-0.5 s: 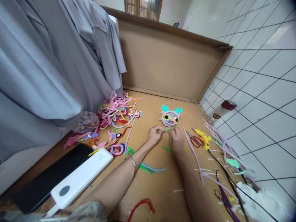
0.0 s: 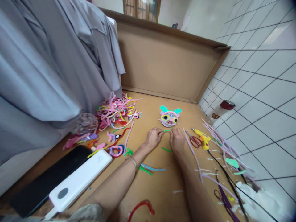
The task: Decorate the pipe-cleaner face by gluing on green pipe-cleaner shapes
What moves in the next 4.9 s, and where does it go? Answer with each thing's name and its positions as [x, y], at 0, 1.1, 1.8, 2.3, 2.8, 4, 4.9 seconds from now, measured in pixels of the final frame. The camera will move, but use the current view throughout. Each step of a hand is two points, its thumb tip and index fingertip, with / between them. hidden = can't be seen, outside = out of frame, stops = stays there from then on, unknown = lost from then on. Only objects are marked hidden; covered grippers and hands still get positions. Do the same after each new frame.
short green pipe cleaner: [166, 131] [166, 128] [167, 129] [166, 130] [167, 128] [165, 118] [165, 117]
left hand: [163, 133]/[165, 134] [166, 130]/[163, 134] [167, 131]/[165, 133] [167, 131]/[164, 133] [167, 127]/[164, 127] [163, 117]/[162, 117] [162, 118]/[162, 118]
right hand: [172, 131]/[169, 133] [166, 132]/[168, 133] [166, 133]/[167, 134] [167, 130]/[168, 130] [168, 129]/[169, 128] [168, 118]/[166, 115] [167, 119]/[166, 114]

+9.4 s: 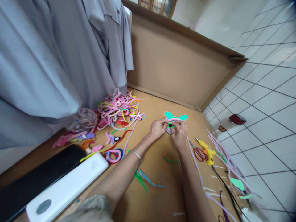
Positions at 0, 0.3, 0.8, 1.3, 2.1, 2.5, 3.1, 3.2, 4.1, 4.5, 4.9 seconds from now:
short green pipe cleaner: [171, 125] [171, 124] [171, 125] [171, 126] [172, 127] [167, 140] [170, 144] [170, 144] [171, 145] [171, 146] [167, 148]
left hand: [166, 126]/[168, 123] [165, 127]/[168, 124] [166, 128]/[168, 124] [168, 126]/[168, 124] [171, 125]/[170, 124] [166, 140]/[163, 140] [165, 141]/[164, 142] [166, 140]/[165, 141] [167, 142]/[166, 146] [167, 142]/[166, 145] [161, 132]/[160, 134]
right hand: [173, 127]/[171, 124] [173, 127]/[171, 124] [173, 127]/[171, 124] [173, 128]/[171, 124] [173, 128]/[171, 125] [167, 142]/[165, 141] [169, 146]/[168, 144] [169, 145]/[169, 144] [169, 146]/[169, 142] [169, 146]/[167, 145] [165, 149]/[165, 146]

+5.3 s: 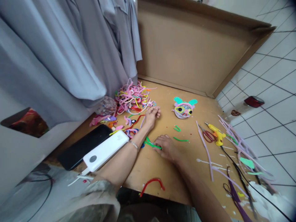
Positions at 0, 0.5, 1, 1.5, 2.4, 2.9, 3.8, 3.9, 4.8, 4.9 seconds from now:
long green pipe cleaner: [150, 144] [151, 147] [160, 135] [181, 125] [186, 124] [179, 123] [177, 122] [177, 121] [184, 120] [184, 120]
left hand: [159, 106]/[158, 109] [166, 111]/[165, 114] [170, 114]/[171, 118] [174, 125]/[174, 128] [175, 127]/[174, 130] [167, 119]/[165, 124] [164, 115]/[163, 120] [166, 116]/[165, 121] [174, 125]/[175, 127] [177, 127]/[178, 127]
right hand: [152, 149]/[154, 148] [149, 151]/[150, 144] [165, 135]/[159, 134] [188, 125]/[186, 124] [197, 124]/[194, 123] [190, 124]/[188, 124] [187, 126]/[186, 132] [188, 126]/[186, 131] [185, 126]/[185, 126] [185, 127]/[185, 126]

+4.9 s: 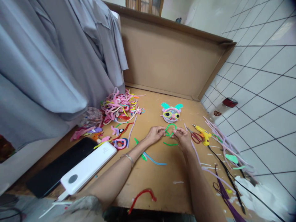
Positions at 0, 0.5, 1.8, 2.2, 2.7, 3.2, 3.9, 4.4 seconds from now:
left hand: [166, 132]/[167, 132] [168, 132]/[167, 137] [166, 133]/[165, 137] [167, 133]/[167, 133] [167, 132]/[167, 137] [167, 132]/[169, 135] [163, 126]/[163, 131] [166, 129]/[165, 135]
right hand: [173, 130]/[174, 130] [171, 131]/[174, 131] [170, 132]/[171, 128] [174, 129]/[177, 126] [173, 129]/[176, 126] [175, 128]/[179, 127] [175, 127]/[177, 124] [170, 130]/[170, 132]

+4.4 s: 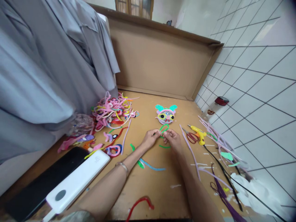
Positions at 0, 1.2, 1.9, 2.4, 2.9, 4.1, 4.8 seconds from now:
long green pipe cleaner: [165, 127] [166, 133] [162, 116] [161, 117] [161, 116] [161, 116] [164, 111]
left hand: [161, 131]/[161, 137] [161, 136]/[161, 140] [156, 116]/[158, 119] [157, 116]/[159, 119] [157, 116]/[159, 118] [157, 116]/[159, 119] [161, 114]/[162, 116]
right hand: [165, 132]/[165, 134] [169, 130]/[169, 131] [164, 117]/[164, 114] [164, 117]/[163, 113] [165, 117]/[163, 114] [164, 117]/[163, 115] [161, 114]/[162, 116]

